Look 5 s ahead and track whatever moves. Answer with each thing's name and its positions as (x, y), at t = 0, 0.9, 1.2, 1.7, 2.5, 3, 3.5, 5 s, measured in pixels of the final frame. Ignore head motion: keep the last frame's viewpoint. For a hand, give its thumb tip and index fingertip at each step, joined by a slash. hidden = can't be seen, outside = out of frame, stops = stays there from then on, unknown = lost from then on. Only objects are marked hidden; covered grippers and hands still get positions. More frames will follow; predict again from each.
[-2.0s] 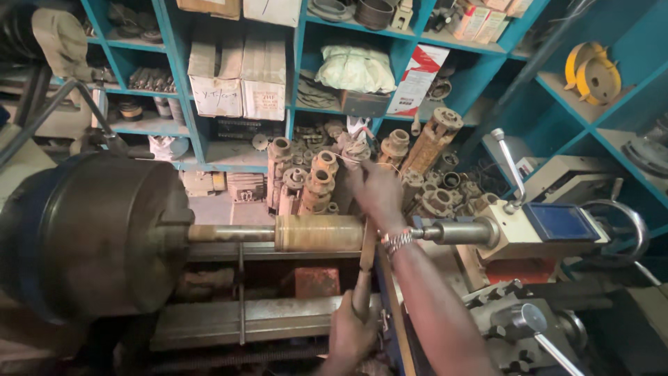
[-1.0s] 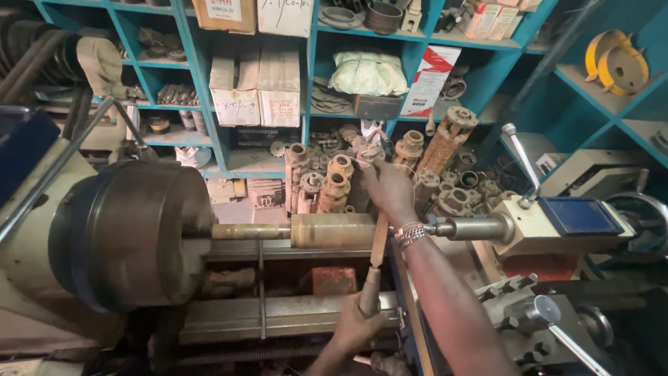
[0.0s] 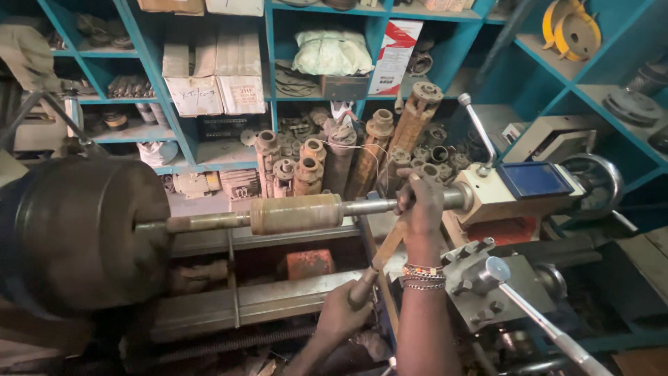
flat metal file with handle: (388, 247) (350, 215) (351, 215) (352, 224) (347, 218) (352, 225) (349, 221) (324, 217)
left hand: (370, 308)/(363, 294) (368, 271)/(356, 270) (370, 273)/(359, 272) (379, 277)/(367, 273) (372, 274)/(359, 272) (374, 283)/(362, 278) (364, 281)/(354, 276) (319, 295)/(313, 277)
right hand: (416, 177)/(402, 175) (332, 154)/(330, 146) (331, 153)/(326, 145) (326, 164)/(316, 157) (330, 158)/(327, 150) (340, 165)/(338, 160) (344, 158)/(341, 154) (328, 160)/(322, 148)

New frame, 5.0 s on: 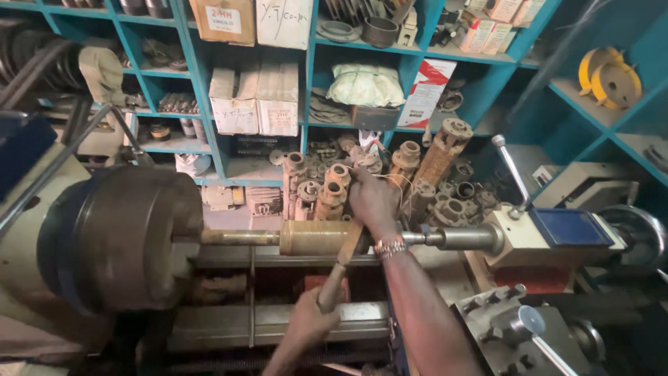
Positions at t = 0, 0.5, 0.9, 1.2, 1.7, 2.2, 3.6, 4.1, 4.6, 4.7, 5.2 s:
flat metal file with handle: (350, 244) (354, 264) (356, 254) (358, 259) (362, 248) (361, 253) (356, 256) (356, 246) (360, 251) (352, 246) (347, 247)
left hand: (338, 323)/(333, 304) (340, 318)/(337, 297) (335, 320)/(332, 301) (337, 317)/(334, 303) (336, 315)/(325, 290) (333, 314)/(319, 298) (325, 304)/(315, 290) (331, 304)/(314, 290) (331, 300)/(317, 290) (331, 302)/(314, 290) (320, 301)/(309, 287)
right hand: (359, 189)/(354, 177) (363, 189)/(356, 176) (371, 189)/(366, 175) (378, 194)/(368, 181) (385, 193)/(378, 186) (386, 200)/(378, 185) (380, 194)/(371, 184) (380, 198)/(371, 187) (386, 199)/(375, 188) (380, 201)/(368, 188) (369, 190)/(359, 180)

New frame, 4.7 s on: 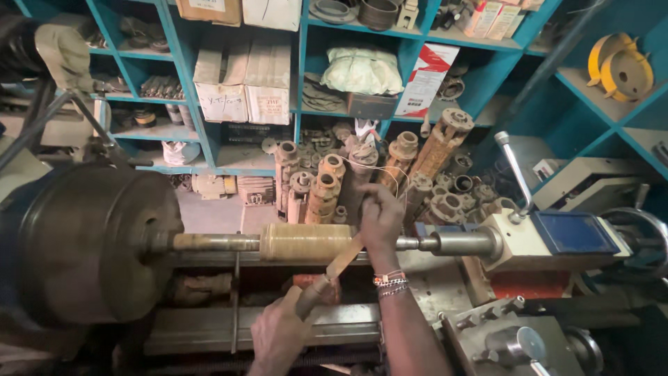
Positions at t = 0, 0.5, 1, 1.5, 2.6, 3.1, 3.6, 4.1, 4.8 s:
flat metal file with handle: (344, 257) (339, 259) (337, 262) (340, 256) (325, 252) (316, 266) (316, 254) (308, 270) (283, 261)
left hand: (321, 316)/(302, 303) (309, 314)/(297, 299) (307, 317)/(294, 298) (304, 317)/(296, 292) (290, 317)/(282, 302) (288, 315)/(276, 306) (282, 315)/(271, 306) (284, 319)/(272, 312) (267, 328)/(260, 306)
right hand: (375, 208)/(363, 195) (363, 198)/(352, 186) (364, 200)/(353, 189) (371, 199)/(359, 190) (349, 192)/(342, 188) (340, 198)/(330, 193) (341, 200)/(332, 193) (329, 194)/(319, 189) (294, 194)/(282, 189)

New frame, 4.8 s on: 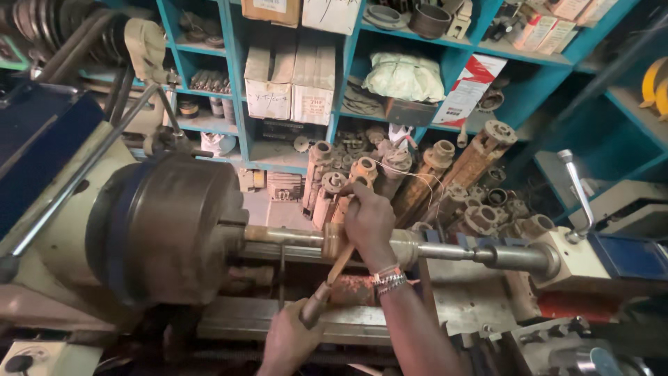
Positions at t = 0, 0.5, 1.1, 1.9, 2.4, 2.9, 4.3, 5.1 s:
flat metal file with handle: (340, 261) (348, 261) (324, 281) (342, 274) (340, 275) (342, 276) (340, 270) (340, 276)
left hand: (321, 324)/(312, 302) (339, 323)/(337, 306) (338, 207)/(335, 196) (331, 199)/(333, 188) (333, 199)/(331, 188) (335, 199)/(332, 186) (336, 194)/(332, 183) (339, 195)/(335, 182)
right hand: (357, 196)/(344, 192) (364, 251)/(373, 222) (334, 330)/(332, 301) (363, 314)/(360, 285) (362, 312)/(360, 284) stops

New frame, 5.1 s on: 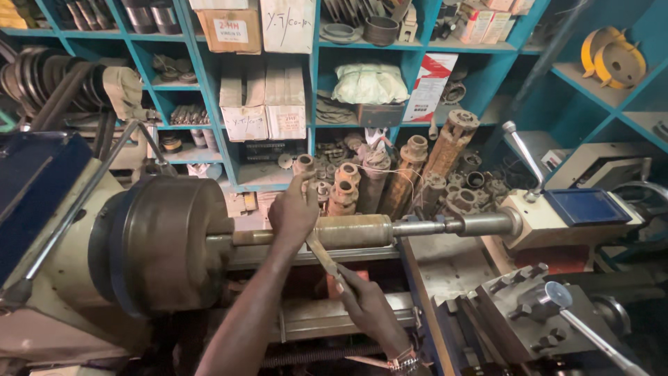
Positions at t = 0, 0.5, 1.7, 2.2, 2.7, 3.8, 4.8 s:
flat metal file with handle: (320, 254) (314, 247) (312, 245) (310, 244) (308, 237) (295, 259) (303, 252)
left hand: (312, 183)/(307, 173) (307, 179)/(304, 167) (324, 175)/(320, 162) (323, 176)/(322, 166) (313, 164)/(312, 159) (308, 184)/(308, 185) (330, 179)/(332, 188)
right hand: (340, 281)/(334, 255) (331, 282)/(326, 260) (315, 284)/(318, 260) (307, 280)/(311, 262) (307, 270)/(302, 268) (292, 289)/(291, 286) (298, 285)/(313, 261)

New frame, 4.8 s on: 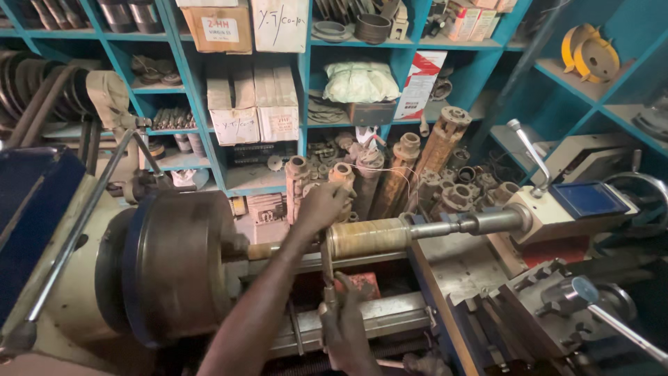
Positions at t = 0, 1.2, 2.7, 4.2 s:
flat metal file with handle: (327, 263) (358, 272) (360, 281) (385, 253)
left hand: (348, 186)/(348, 194) (367, 195)/(352, 180) (395, 207)/(361, 166) (431, 184)/(394, 144)
right hand: (327, 299)/(340, 273) (371, 330)/(372, 296) (361, 321)/(363, 304) (381, 299)/(386, 278)

